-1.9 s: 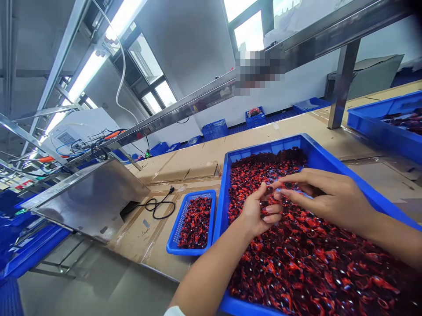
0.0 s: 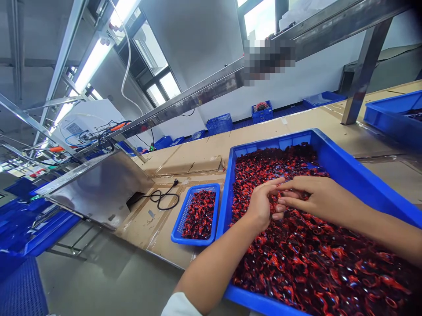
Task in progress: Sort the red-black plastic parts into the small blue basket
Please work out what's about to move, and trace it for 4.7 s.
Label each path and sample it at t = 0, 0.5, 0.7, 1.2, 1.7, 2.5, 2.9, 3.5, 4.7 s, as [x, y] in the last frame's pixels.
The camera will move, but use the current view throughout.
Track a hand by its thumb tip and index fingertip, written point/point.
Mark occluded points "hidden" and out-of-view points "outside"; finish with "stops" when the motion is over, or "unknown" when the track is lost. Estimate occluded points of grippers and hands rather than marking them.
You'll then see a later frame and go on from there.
handful of red-black plastic parts: [276, 200] [273, 198] [274, 198] [272, 199] [310, 184] [271, 192] [275, 188] [287, 184] [284, 185]
left hand: [278, 189]/[286, 178] [265, 180]/[284, 185] [259, 176]/[283, 187] [251, 171]/[283, 181] [253, 171]/[276, 184] [246, 174]/[273, 178] [241, 172]/[272, 173] [289, 178]/[290, 190] [286, 176]/[285, 188]
right hand: [279, 197]/[277, 194] [284, 197]/[277, 194] [280, 191]/[295, 199] [276, 199]/[268, 193] [296, 169]/[296, 187] [276, 203]/[269, 200] [279, 206]/[272, 204] [294, 186]/[287, 183] [291, 187]/[285, 185]

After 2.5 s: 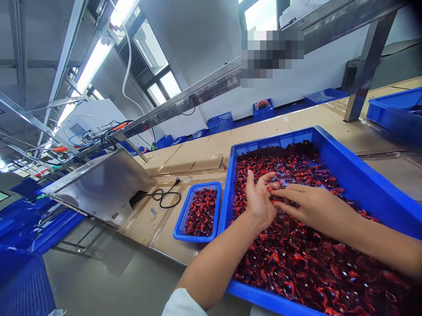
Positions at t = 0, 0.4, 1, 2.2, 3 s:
handful of red-black plastic parts: [272, 190] [276, 185] [287, 181] [285, 182] [289, 183]
left hand: [247, 172]/[274, 175] [242, 170]/[272, 171] [289, 175]/[290, 187] [286, 173]/[286, 185] [293, 188]/[290, 184]
right hand: [277, 200]/[270, 197] [280, 203]/[273, 201] [294, 183]/[287, 180] [292, 184]/[286, 182] [294, 181]/[290, 179]

